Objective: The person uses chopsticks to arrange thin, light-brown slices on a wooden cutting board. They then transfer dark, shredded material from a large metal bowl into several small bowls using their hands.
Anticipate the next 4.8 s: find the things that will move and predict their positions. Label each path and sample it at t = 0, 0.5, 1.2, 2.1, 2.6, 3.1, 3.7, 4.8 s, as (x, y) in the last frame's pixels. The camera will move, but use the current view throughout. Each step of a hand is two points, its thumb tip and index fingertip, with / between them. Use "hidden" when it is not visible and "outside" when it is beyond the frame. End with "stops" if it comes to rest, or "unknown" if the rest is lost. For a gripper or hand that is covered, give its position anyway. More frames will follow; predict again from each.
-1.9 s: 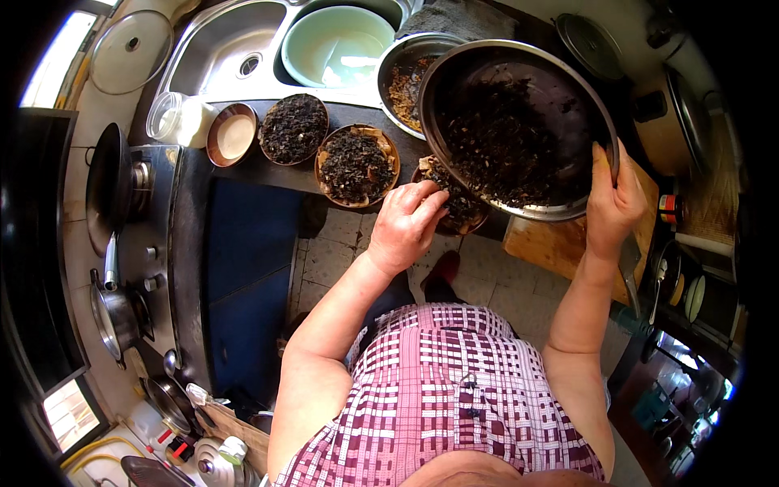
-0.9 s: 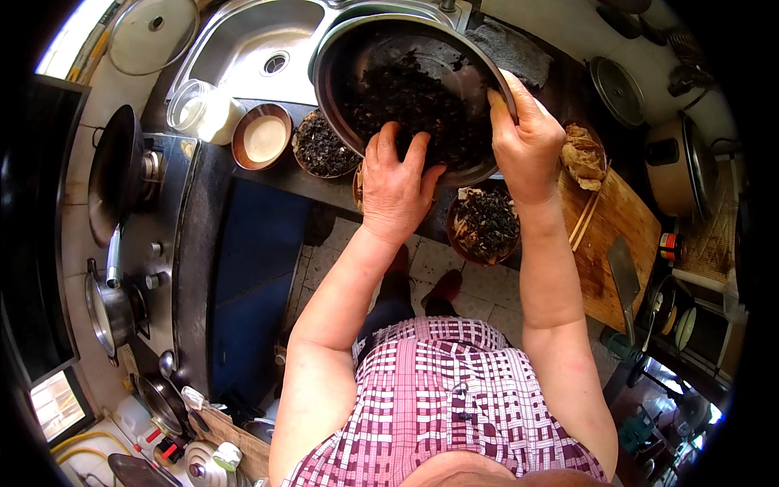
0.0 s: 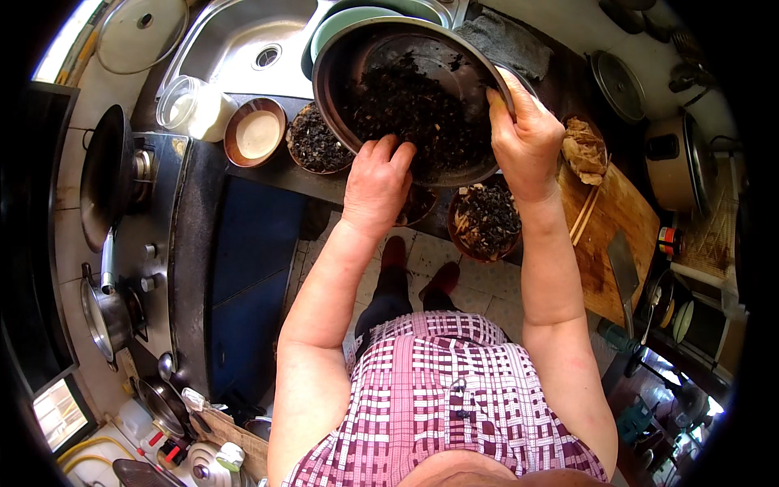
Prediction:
large metal bowl: (414, 101) (431, 97) (435, 89) (446, 93) (456, 97) (449, 114) (449, 114) (450, 99)
dark shredded vegetables: (414, 116) (424, 118) (431, 107) (442, 111) (451, 116) (445, 128) (447, 126) (438, 118)
left hand: (399, 168)/(411, 148) (390, 187)/(400, 170) (406, 189)/(414, 174) (402, 185)/(411, 172) (400, 185)/(405, 166) (410, 223)/(423, 204) (411, 224)/(428, 205) (373, 195)/(357, 165)
right hand: (493, 91)/(492, 64) (508, 92)/(509, 65) (512, 86)/(516, 61) (527, 95)/(530, 69) (537, 99)/(542, 74) (530, 111)/(532, 86) (531, 113)/(535, 85) (538, 94)/(545, 69)

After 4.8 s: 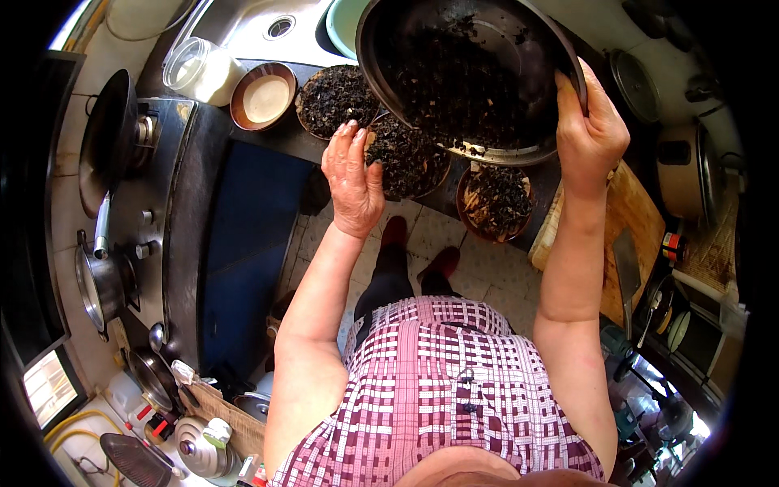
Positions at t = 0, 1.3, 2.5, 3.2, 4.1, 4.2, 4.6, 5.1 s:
large metal bowl: (470, 71) (445, 75) (455, 78) (475, 67) (536, 92) (557, 106) (593, 144) (600, 160)
dark shredded vegetables: (456, 88) (442, 101) (452, 101) (460, 91) (503, 105) (525, 118) (560, 155) (567, 169)
left hand: (383, 163)/(368, 131) (421, 131)/(442, 96) (405, 182)/(413, 144) (400, 154)/(406, 143) (460, 214)/(470, 204) (465, 217)/(476, 208) (447, 211)/(438, 204) (469, 214)/(471, 201)
right hand: (559, 75)/(568, 51) (531, 76)/(535, 49) (534, 80)/(538, 55) (558, 81)/(567, 60) (620, 121)/(632, 106) (636, 142)/(647, 126) (655, 191)/(668, 179) (659, 208)/(671, 197)

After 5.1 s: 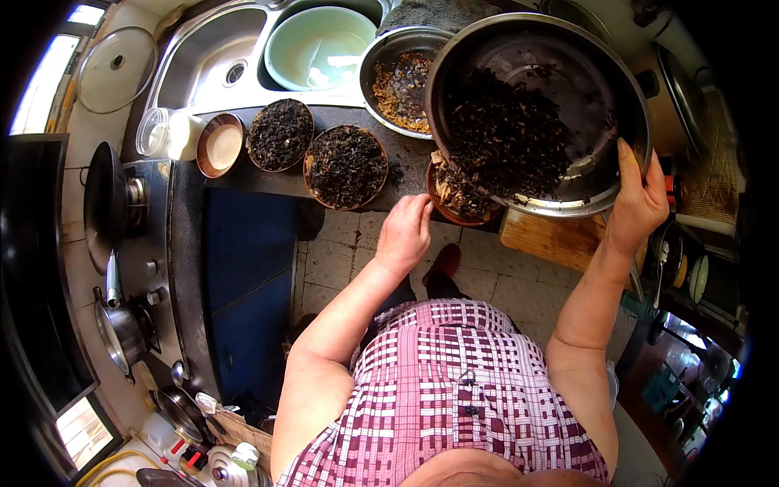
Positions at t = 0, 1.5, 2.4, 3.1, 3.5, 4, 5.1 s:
large metal bowl: (538, 114) (549, 128) (557, 130) (539, 132) (526, 129) (517, 130) (514, 131)
dark shredded vegetables: (505, 136) (520, 150) (527, 148) (510, 150) (498, 148) (489, 152) (486, 151)
left hand: (427, 209)/(427, 196) (455, 200)/(458, 175) (384, 201)/(401, 175) (369, 168)/(370, 146) (363, 182)/(359, 174) (357, 181)/(346, 171) (369, 161)/(349, 134)
right hand: (622, 145)/(634, 129) (631, 158)/(647, 141) (636, 161)/(647, 145) (624, 157)/(635, 139) (616, 148)/(629, 130) (611, 146)/(623, 127) (609, 147)/(623, 127)

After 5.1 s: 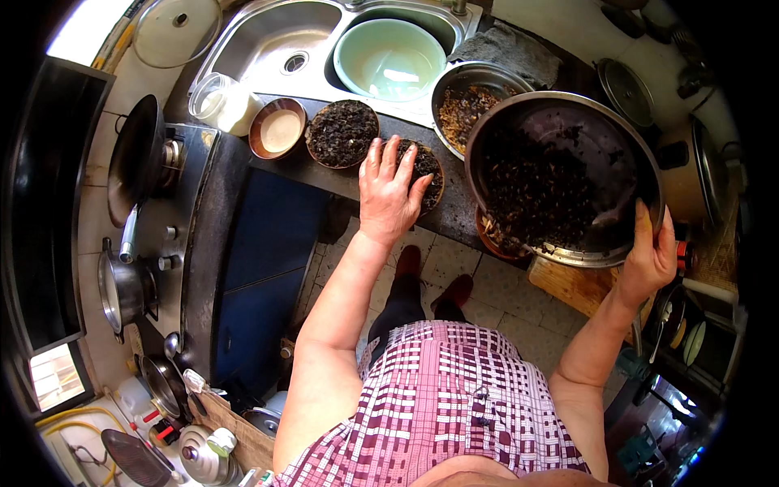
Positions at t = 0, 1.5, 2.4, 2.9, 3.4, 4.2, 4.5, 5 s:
large metal bowl: (564, 179) (582, 182) (580, 178) (587, 179) (597, 184) (610, 190) stops
dark shredded vegetables: (536, 192) (563, 196) (550, 194) (566, 193) (574, 197) (588, 201) stops
left hand: (425, 178)/(413, 149) (529, 221)/(546, 190) (489, 230)/(505, 214) (491, 236)/(502, 210) (503, 223)/(505, 197) (508, 224)/(503, 192) (508, 222)/(502, 186) (498, 235)/(506, 221)
right hand: (639, 208)/(654, 192) (636, 211)/(649, 196) (635, 206)/(646, 193) (642, 208)/(654, 196) (651, 218)/(660, 207) (659, 228)/(670, 217) stops

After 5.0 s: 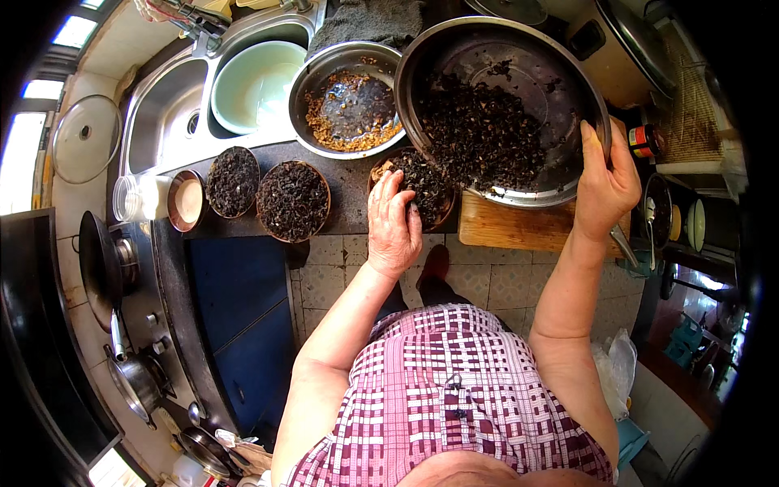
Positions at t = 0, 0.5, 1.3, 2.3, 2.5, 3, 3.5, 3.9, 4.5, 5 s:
large metal bowl: (502, 111) (499, 113) (524, 85) (554, 35) (560, 36) (572, 44) (574, 57) (583, 59) (564, 46) (537, 35)
dark shredded vegetables: (481, 134) (478, 137) (493, 109) (533, 51) (539, 51) (550, 59) (554, 72) (565, 74) (561, 79) (532, 61)
left hand: (411, 209)/(411, 193) (413, 211)/(412, 192) (429, 188)/(414, 150) (454, 83)/(450, 71) (450, 73)/(447, 64) (463, 67)/(455, 53) (457, 76)/(446, 69) (490, 116)/(475, 92) (491, 129)/(487, 103) (533, 78)/(512, 21)
right hand: (585, 128)/(592, 110) (583, 128)/(593, 107) (603, 101)/(606, 88) (616, 52)/(623, 36) (622, 55)/(632, 41) (632, 68)/(641, 53) (632, 81)/(640, 65) (641, 87)/(651, 71) (621, 69)/(626, 49) (594, 52)/(594, 29)

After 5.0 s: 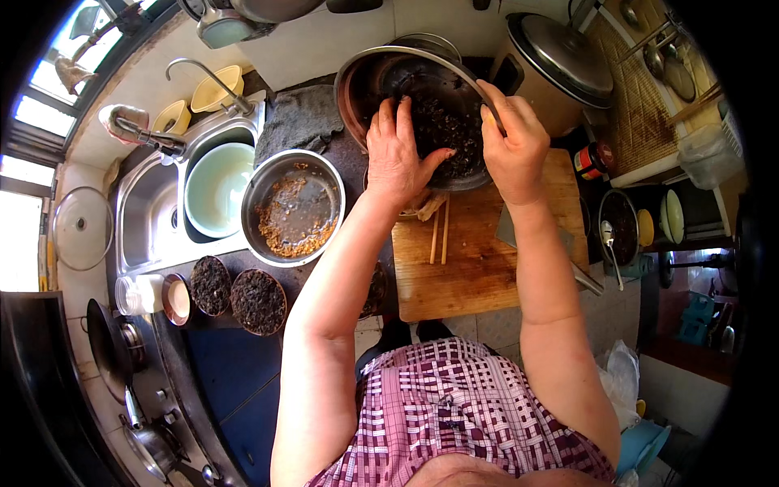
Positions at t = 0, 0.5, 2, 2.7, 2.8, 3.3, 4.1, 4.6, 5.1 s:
large metal bowl: (420, 117) (427, 115) (436, 115) (415, 113) (410, 112) (414, 114) (417, 115) (421, 111) (413, 115)
dark shredded vegetables: (436, 134) (439, 145) (443, 142) (428, 132) (424, 128) (425, 130) (419, 138) stops
left hand: (442, 149)/(408, 99) (420, 163)/(406, 131) (420, 186)/(414, 163) (424, 172)/(418, 143) (441, 161)/(430, 129) (439, 164)/(441, 145) (423, 181)/(426, 166) (423, 177)/(422, 167) (416, 178)/(419, 158)
right hand: (487, 108)/(479, 85) (490, 104)/(485, 84) (498, 114)/(495, 92) (480, 111)/(470, 86) (477, 113)/(465, 85) (481, 113)/(473, 86) (481, 113)/(471, 88) (485, 114)/(476, 87) (479, 119)/(465, 93)

